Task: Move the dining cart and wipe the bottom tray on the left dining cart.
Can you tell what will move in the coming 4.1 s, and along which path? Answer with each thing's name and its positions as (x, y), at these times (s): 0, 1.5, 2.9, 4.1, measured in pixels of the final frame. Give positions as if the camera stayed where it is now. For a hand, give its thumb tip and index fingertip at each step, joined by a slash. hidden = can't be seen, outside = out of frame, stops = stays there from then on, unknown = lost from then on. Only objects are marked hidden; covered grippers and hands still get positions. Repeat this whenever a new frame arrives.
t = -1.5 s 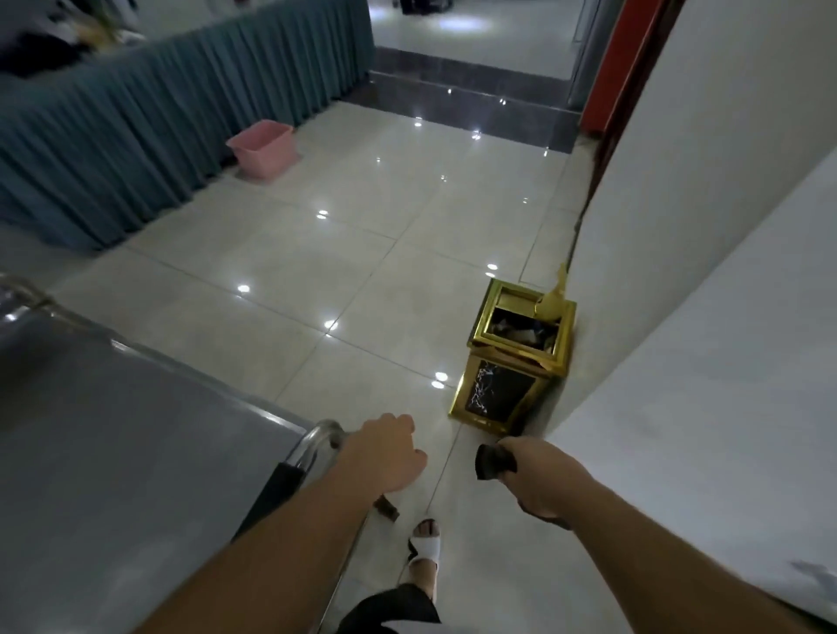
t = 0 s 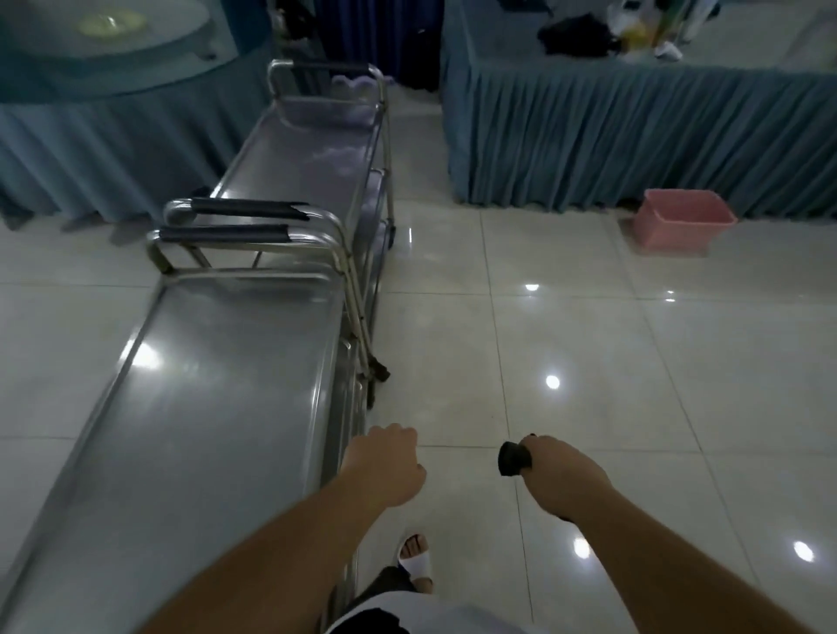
dark cleaning cloth: (517, 459) (412, 529) (350, 600) (319, 565)
left hand: (417, 460)/(409, 440) outside outside outside
right hand: (536, 468)/(527, 471) (421, 530)/(417, 527) (354, 599)/(352, 605) (330, 580)/(313, 578)

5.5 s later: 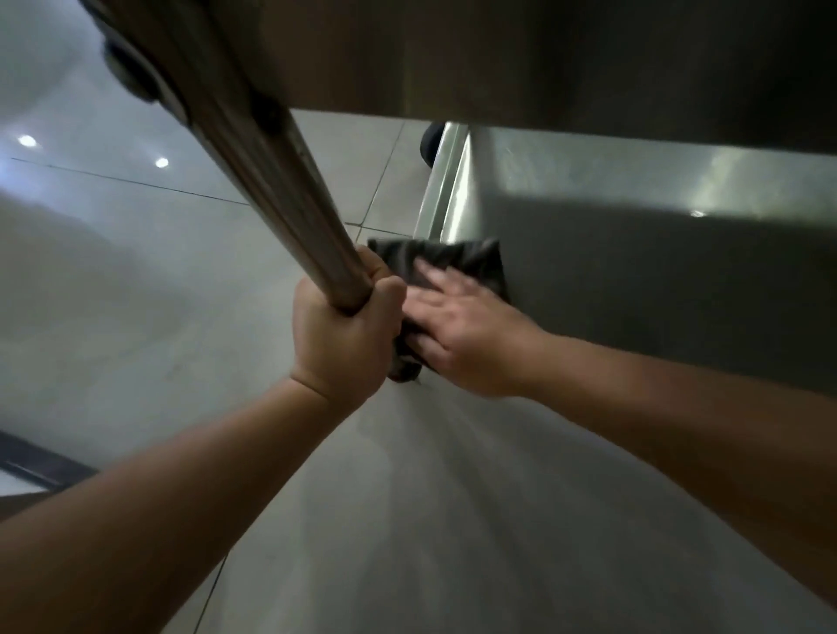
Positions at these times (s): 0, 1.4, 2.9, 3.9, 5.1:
dark cleaning cloth: (442, 272) (545, 317) outside outside outside
left hand: (388, 279)/(386, 295) (405, 298)/(388, 300) (715, 337)/(680, 295) (741, 344)/(685, 297) (559, 336)/(522, 287)
right hand: (406, 323)/(380, 276) (493, 360)/(489, 306) outside outside outside

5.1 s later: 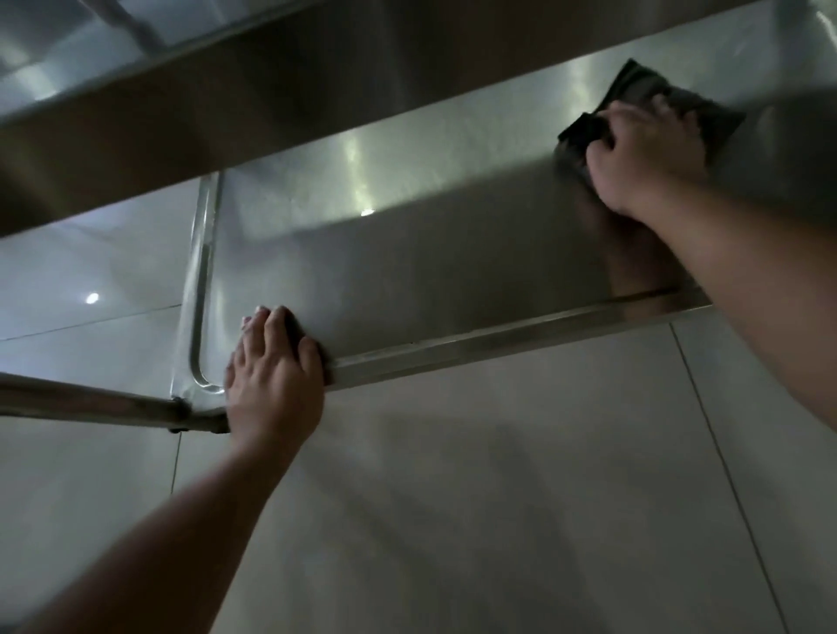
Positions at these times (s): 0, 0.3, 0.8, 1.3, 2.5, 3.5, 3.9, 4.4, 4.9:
dark cleaning cloth: (647, 120) (458, 159) (476, 293) (531, 291) (538, 277) outside hidden hidden hidden
left hand: (305, 339)/(278, 309) (306, 338)/(280, 308) (291, 344)/(275, 307) (341, 330)/(309, 297) (456, 292)/(429, 254) outside unknown
right hand: (598, 142)/(607, 119) (411, 199)/(413, 171) (465, 355)/(445, 311) (515, 351)/(494, 305) (511, 353)/(500, 295) outside unknown

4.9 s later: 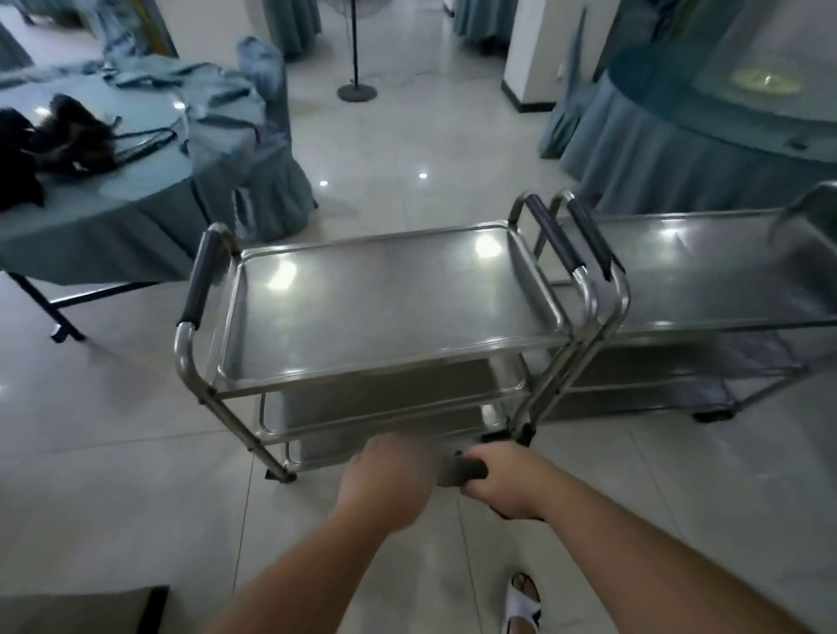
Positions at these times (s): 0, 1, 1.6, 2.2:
dark cleaning cloth: (464, 471) (621, 266) (620, 227) (602, 252)
left hand: (427, 470)/(408, 434) (560, 286)/(546, 271) (520, 280)/(508, 272) (523, 267)/(510, 259)
right hand: (461, 486)/(466, 484) (606, 270)/(614, 279) (617, 228)/(623, 236) (572, 259)/(585, 248)

